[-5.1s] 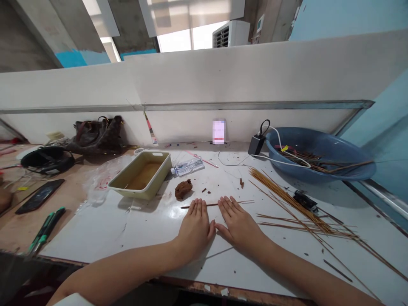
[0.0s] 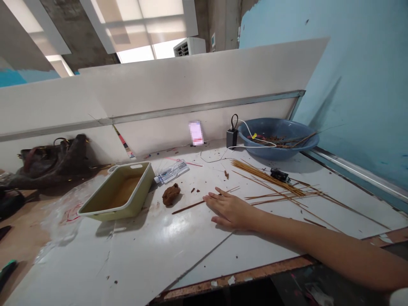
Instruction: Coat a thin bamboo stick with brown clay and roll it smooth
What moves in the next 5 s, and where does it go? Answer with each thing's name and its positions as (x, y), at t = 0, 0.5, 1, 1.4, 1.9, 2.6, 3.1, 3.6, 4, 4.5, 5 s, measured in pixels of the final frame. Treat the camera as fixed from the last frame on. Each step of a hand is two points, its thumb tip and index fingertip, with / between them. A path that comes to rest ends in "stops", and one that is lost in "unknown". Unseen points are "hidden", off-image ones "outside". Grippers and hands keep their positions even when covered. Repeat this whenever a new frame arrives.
right hand: (210, 221)/(201, 202) (211, 216)/(203, 201) (213, 215)/(203, 204) (214, 214)/(205, 201) (214, 216)/(206, 200) (216, 214)/(208, 200) (216, 212)/(207, 199) (216, 215)/(209, 198) (216, 213)/(210, 200) stops

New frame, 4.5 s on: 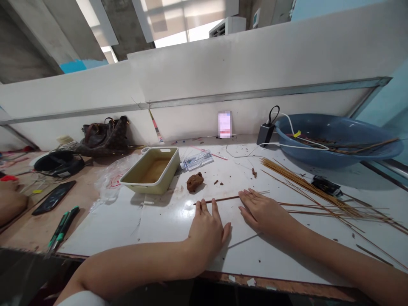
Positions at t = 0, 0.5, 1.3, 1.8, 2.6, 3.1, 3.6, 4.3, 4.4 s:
left hand: (227, 222)/(213, 199) (225, 225)/(212, 202) (231, 230)/(221, 206) (231, 232)/(222, 210) (232, 235)/(225, 211) (230, 228)/(225, 204) (232, 225)/(224, 201) (237, 237)/(229, 209) (236, 234)/(228, 207)
right hand: (241, 208)/(235, 193) (241, 209)/(236, 196) (234, 224)/(228, 201) (235, 224)/(231, 205) (238, 220)/(232, 205) (238, 216)/(231, 199) (238, 214)/(231, 196) (238, 218)/(235, 203) (238, 217)/(235, 201)

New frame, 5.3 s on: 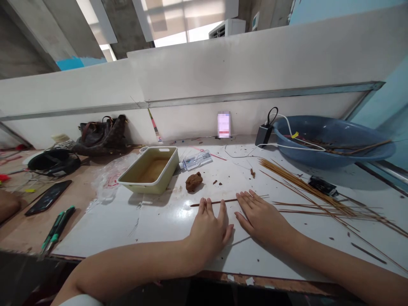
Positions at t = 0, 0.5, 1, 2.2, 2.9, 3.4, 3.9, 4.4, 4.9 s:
left hand: (230, 226)/(222, 202) (232, 234)/(223, 210) (232, 233)/(220, 205) (234, 225)/(227, 200) (229, 223)/(222, 200) (230, 225)/(221, 203) (229, 225)/(219, 203) (224, 221)/(215, 201) (222, 218)/(213, 198)
right hand: (238, 212)/(236, 196) (235, 219)/(229, 203) (235, 218)/(229, 201) (234, 216)/(227, 194) (234, 217)/(227, 200) (234, 218)/(228, 201) (236, 215)/(230, 201) stops

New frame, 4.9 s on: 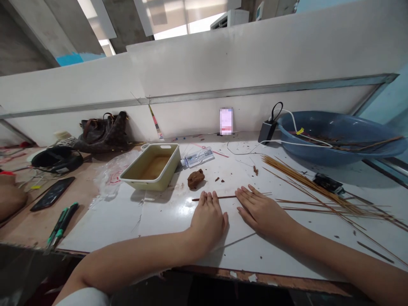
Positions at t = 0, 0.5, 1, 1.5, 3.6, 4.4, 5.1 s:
clay-coated bamboo stick: (230, 196) (231, 200) (231, 199) (231, 200) (234, 206) (232, 203) (227, 206)
left hand: (224, 215)/(215, 196) (224, 218)/(215, 199) (224, 220)/(215, 200) (225, 223)/(214, 203) (234, 228)/(227, 206) (231, 206)/(232, 202) (230, 208)/(233, 207)
right hand: (240, 208)/(233, 195) (240, 209)/(233, 197) (238, 214)/(234, 195) (242, 206)/(236, 193) (261, 227)/(253, 232) (253, 202)/(254, 203) (248, 207)/(242, 203)

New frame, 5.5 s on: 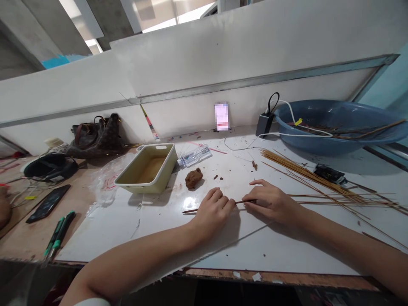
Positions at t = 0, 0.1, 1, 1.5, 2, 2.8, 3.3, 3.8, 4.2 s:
left hand: (229, 206)/(232, 207) (229, 206)/(231, 207) (223, 202)/(226, 204) (227, 203)/(232, 203) (227, 207)/(232, 207) (228, 206)/(234, 202) (228, 205)/(235, 199) (229, 206)/(233, 202) (226, 205)/(234, 198)
right hand: (247, 205)/(242, 204) (247, 204)/(242, 204) (268, 181)/(265, 181) (265, 177)/(260, 173) (266, 177)/(263, 177) (264, 175)/(257, 170) (253, 199)/(250, 202) (250, 200)/(247, 202) (251, 197)/(247, 198)

